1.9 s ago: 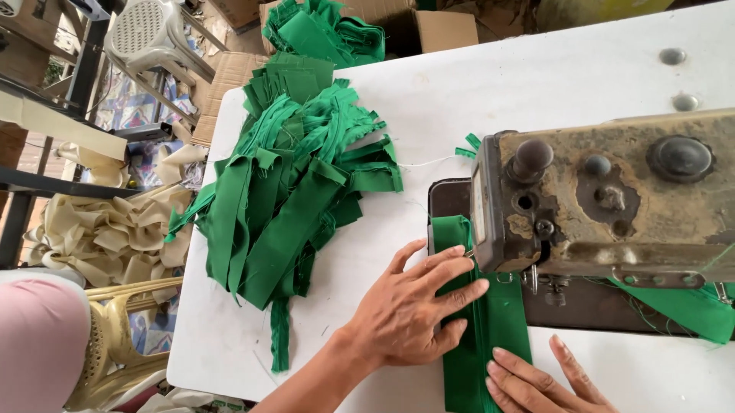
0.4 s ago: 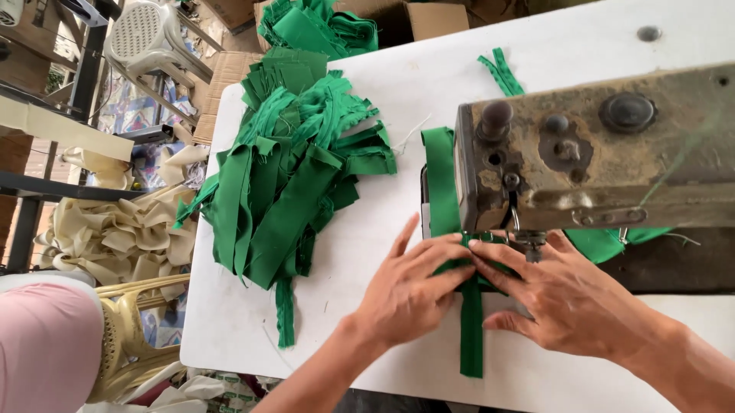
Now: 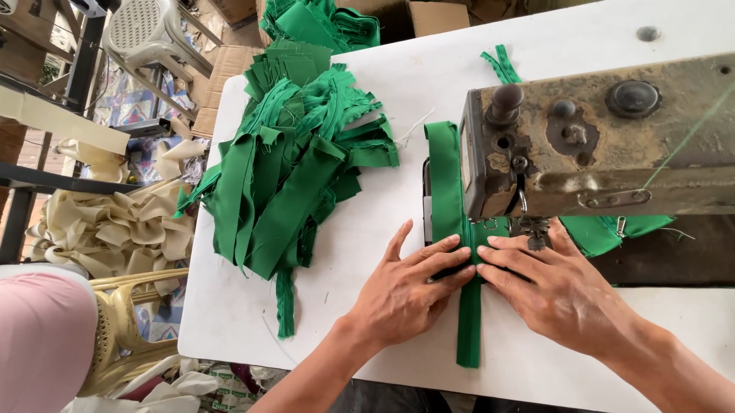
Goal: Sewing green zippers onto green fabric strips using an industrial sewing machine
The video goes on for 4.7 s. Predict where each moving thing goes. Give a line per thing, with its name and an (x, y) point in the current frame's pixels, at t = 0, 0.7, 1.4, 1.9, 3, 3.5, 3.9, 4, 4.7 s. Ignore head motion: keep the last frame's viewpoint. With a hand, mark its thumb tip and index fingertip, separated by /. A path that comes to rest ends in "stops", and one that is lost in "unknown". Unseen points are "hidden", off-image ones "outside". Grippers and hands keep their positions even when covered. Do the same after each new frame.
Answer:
narrow green fabric strip with zipper: (469, 218) (467, 218) (464, 192) (460, 172) (454, 166) (453, 171) (443, 163) (493, 224) (482, 223)
wide green fabric panel with zipper: (591, 229) (583, 226) (528, 82) (538, 72) (538, 72) (538, 72) (535, 70) (582, 71) (677, 258)
left hand: (449, 288)/(475, 270) (454, 302)/(478, 281) (461, 290)/(478, 259) (461, 280)/(479, 249) (476, 242)/(461, 203) (477, 244)/(456, 214) (458, 252)/(454, 229) (431, 234)/(437, 215) (455, 238)/(474, 227)
right hand: (499, 284)/(482, 267) (509, 319)/(484, 274) (522, 298)/(490, 250) (544, 275)/(560, 274) unknown

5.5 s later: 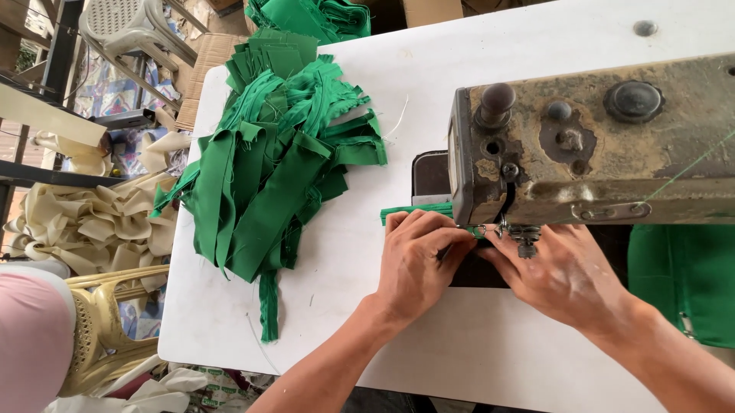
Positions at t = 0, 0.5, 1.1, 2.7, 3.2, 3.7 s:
narrow green fabric strip with zipper: (477, 227) (460, 217) (459, 217) (442, 193) (443, 195) (435, 226)
left hand: (470, 236)/(472, 242) (460, 227)/(466, 233) (451, 252)/(460, 245) (442, 220)/(459, 199) (444, 224)/(464, 197) (460, 257)/(457, 241)
right hand: (488, 253)/(486, 228) (480, 234)/(485, 231) (520, 253)/(475, 236) unknown

